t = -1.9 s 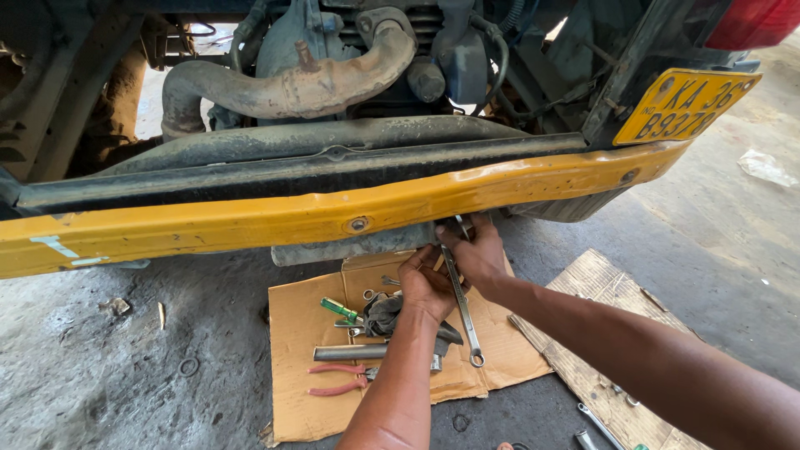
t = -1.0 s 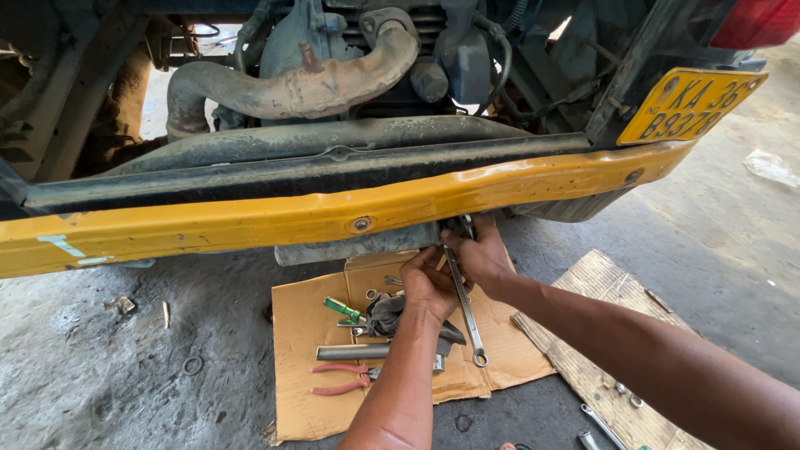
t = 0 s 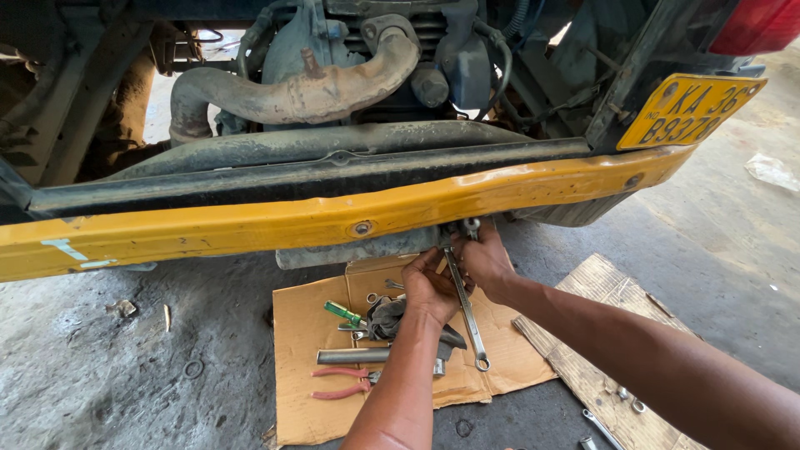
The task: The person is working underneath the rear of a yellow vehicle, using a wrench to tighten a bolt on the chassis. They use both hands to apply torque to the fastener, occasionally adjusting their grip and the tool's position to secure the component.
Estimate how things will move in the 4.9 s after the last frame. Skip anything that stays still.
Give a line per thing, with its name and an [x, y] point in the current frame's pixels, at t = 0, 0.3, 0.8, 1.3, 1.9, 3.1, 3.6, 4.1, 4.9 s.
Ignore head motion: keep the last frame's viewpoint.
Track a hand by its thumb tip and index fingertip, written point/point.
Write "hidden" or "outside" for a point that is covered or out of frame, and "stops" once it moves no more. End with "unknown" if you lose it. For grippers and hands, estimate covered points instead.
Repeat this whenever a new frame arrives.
long silver double-ended ring wrench: [465, 306] [466, 306] [467, 305] [467, 306] [468, 306] [466, 305] [469, 311] [475, 312] [449, 328]
short silver combination wrench: [472, 230] [471, 229] [472, 228] [477, 228] [480, 229] [468, 230] [477, 229] [488, 228] [490, 242]
left hand: [431, 251]/[446, 245] [429, 251]/[443, 244] [431, 249]/[444, 244] [431, 249]/[445, 246] [432, 248]/[444, 246] [432, 251]/[442, 248] [442, 253]/[452, 252] [441, 251]/[450, 250] [431, 272]/[431, 266]
right hand: [458, 239]/[459, 231] [457, 234]/[458, 229] [457, 231]/[468, 217] [458, 228]/[464, 220] [460, 225]/[460, 225] [448, 235]/[452, 232] [461, 224]/[463, 226] [468, 223]/[472, 225] [465, 252]/[466, 248]

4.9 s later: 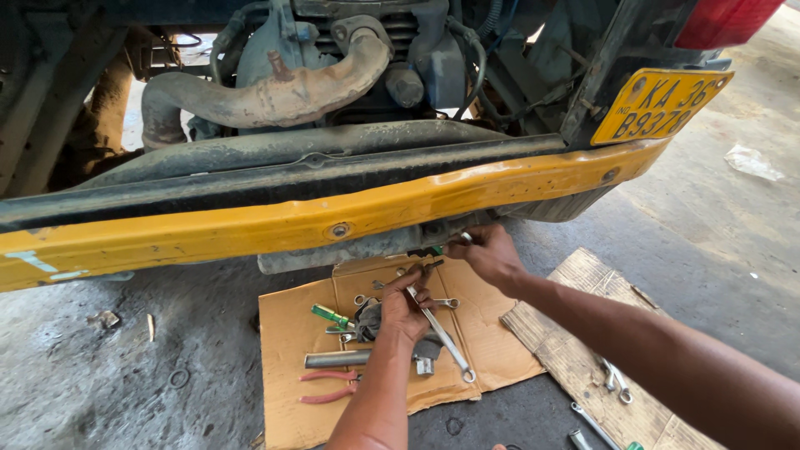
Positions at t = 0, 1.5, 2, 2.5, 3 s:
long silver double-ended ring wrench: [436, 326] [428, 326] [427, 327] [421, 322] [421, 321]
short silver combination wrench: [472, 240] [485, 265] [481, 254] [484, 241] [477, 246]
right hand: [448, 251]/[450, 247] [453, 264]/[445, 257] [451, 255]/[445, 258] [449, 254]/[448, 257] [449, 240]/[459, 265]

